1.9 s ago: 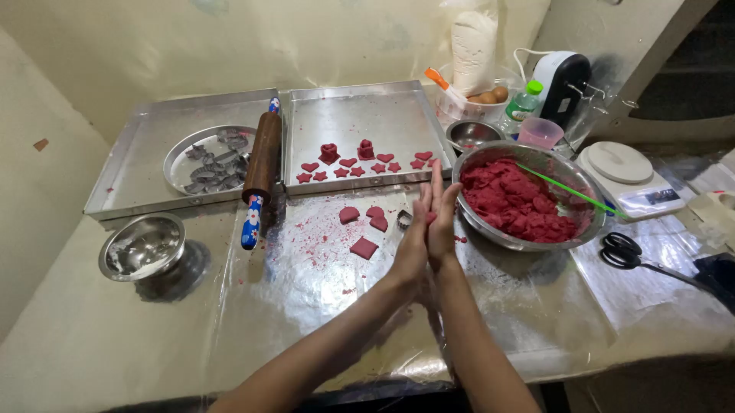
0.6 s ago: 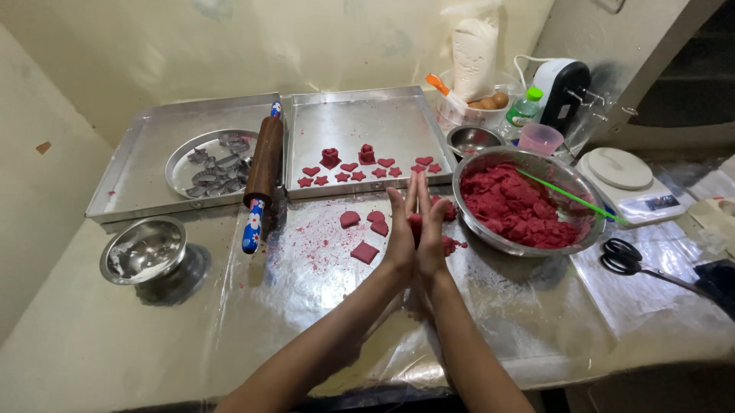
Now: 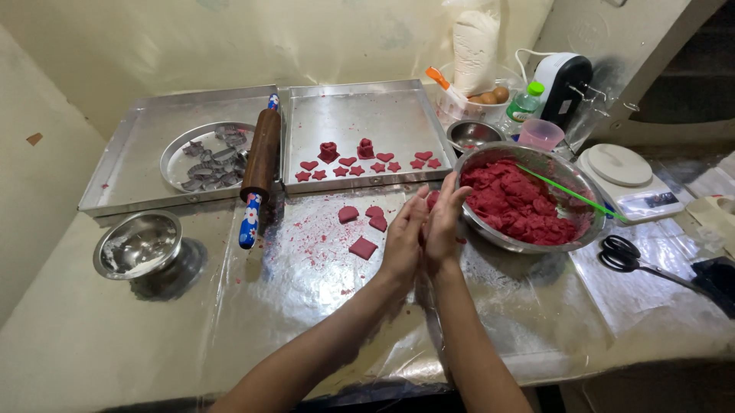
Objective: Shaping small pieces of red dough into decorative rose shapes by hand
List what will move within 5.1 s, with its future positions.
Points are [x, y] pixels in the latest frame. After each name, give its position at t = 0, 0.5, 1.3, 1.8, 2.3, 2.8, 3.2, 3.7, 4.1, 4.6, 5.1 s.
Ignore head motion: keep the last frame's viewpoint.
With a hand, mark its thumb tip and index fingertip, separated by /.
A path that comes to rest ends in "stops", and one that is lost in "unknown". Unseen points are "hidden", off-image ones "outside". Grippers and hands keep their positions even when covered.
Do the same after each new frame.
small rolled piece of red dough: [426, 227] [386, 210] [391, 225] [394, 234] [393, 234] [391, 235] [385, 233] [386, 228] [389, 230] [376, 226] [392, 229]
left hand: [415, 201]/[421, 187] [356, 184]/[390, 178] [402, 236]/[396, 211] [400, 240]/[400, 224] [400, 238]/[398, 223] [400, 237]/[399, 231] [396, 234]/[397, 233] [397, 229]/[398, 227] [400, 233]/[401, 231] [397, 224]/[397, 220] [401, 231]/[404, 222]
right hand: [468, 185]/[453, 164] [397, 239]/[401, 219] [403, 240]/[401, 224] [405, 241]/[401, 225] [405, 240]/[401, 225] [400, 240]/[397, 227] [398, 233]/[391, 226] [399, 235]/[396, 223] [400, 233]/[394, 227] [421, 218]/[419, 209] [421, 237]/[416, 226]

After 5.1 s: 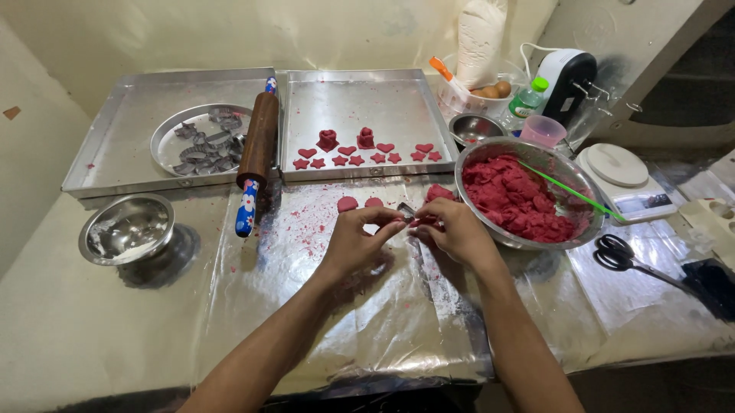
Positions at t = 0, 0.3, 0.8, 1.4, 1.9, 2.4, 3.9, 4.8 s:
small rolled piece of red dough: [393, 220] [393, 212] [398, 209] [413, 219] [412, 220] [412, 219] [418, 222] [420, 226]
left hand: [403, 223]/[405, 214] [404, 218]/[402, 203] [394, 208]/[388, 192] [411, 225]/[407, 210] [413, 228]/[410, 212] [411, 223]/[410, 216] [421, 224]/[418, 224] [420, 224]/[419, 228]
right hand: [421, 230]/[416, 218] [410, 230]/[405, 215] [404, 217]/[402, 203] [418, 232]/[415, 208] [416, 227]/[414, 210] [416, 221]/[412, 211] [411, 230]/[408, 218] [407, 234]/[403, 216]

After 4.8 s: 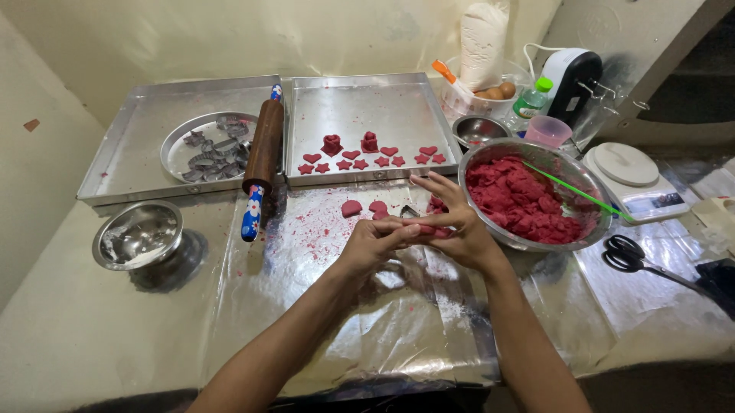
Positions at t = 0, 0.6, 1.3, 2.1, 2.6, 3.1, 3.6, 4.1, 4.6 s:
left hand: [421, 228]/[421, 231] [418, 234]/[418, 227] [422, 238]/[418, 229] [414, 231]/[416, 229] [416, 236]/[417, 228] [417, 238]/[420, 226] [414, 234]/[415, 233] [414, 233]/[415, 228] [421, 217]/[421, 213]
right hand: [409, 237]/[404, 220] [410, 240]/[404, 220] [414, 236]/[410, 222] [412, 241]/[410, 224] [414, 236]/[413, 223] [415, 234]/[413, 223] [415, 234]/[408, 225] [417, 235]/[411, 221] [422, 219]/[418, 211]

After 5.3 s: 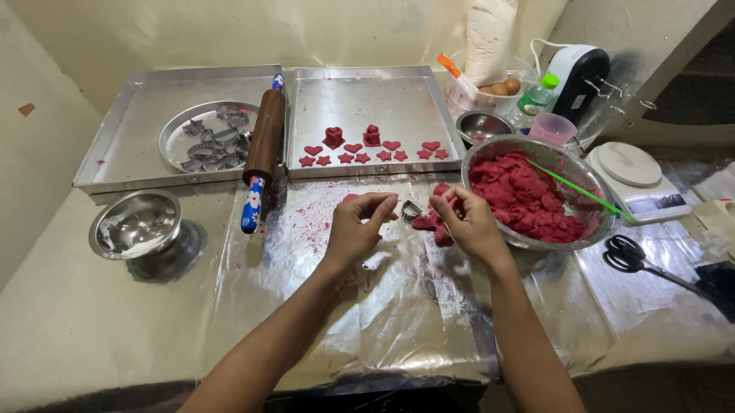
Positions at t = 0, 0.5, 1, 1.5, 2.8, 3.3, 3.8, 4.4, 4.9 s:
right hand: [428, 203]/[433, 213] [441, 182]/[433, 204] [433, 195]/[433, 187] [439, 179]/[438, 220] [431, 187]/[432, 198] [427, 226]/[422, 209] [415, 226]/[422, 218] [410, 219]/[404, 206] [409, 223]/[396, 215]

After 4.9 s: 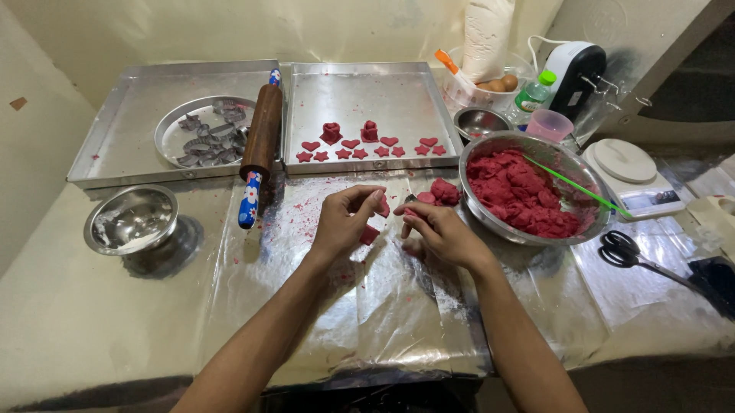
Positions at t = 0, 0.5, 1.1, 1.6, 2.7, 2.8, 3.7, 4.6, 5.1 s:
small rolled piece of red dough: [382, 206] [402, 217] [403, 213] [405, 213] [403, 207] [402, 205] [402, 203] [407, 205] [403, 198]
left hand: [383, 193]/[388, 189] [405, 224]/[401, 209] [406, 220]/[405, 211] [402, 216]/[401, 207] [401, 205]/[398, 199] [402, 201]/[400, 196] [397, 197]/[399, 201] [407, 204]/[401, 197] [396, 193]/[401, 207]
right hand: [406, 218]/[393, 210] [403, 231]/[398, 190] [399, 222]/[397, 198] [400, 221]/[400, 207] [405, 213]/[404, 197] [406, 210]/[409, 193] [404, 211]/[402, 198] [404, 210]/[403, 193] [402, 206]/[405, 191]

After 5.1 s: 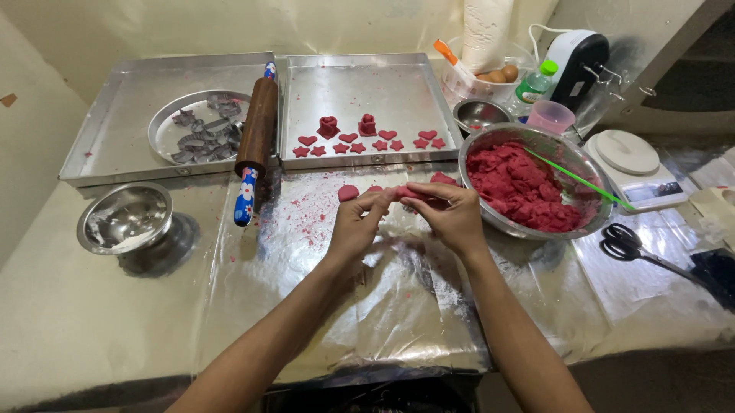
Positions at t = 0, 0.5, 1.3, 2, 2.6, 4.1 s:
left hand: [395, 188]/[399, 203] [388, 185]/[392, 215] [393, 188]/[400, 213] [393, 193]/[406, 202] [399, 197]/[408, 208] [396, 193]/[386, 186]

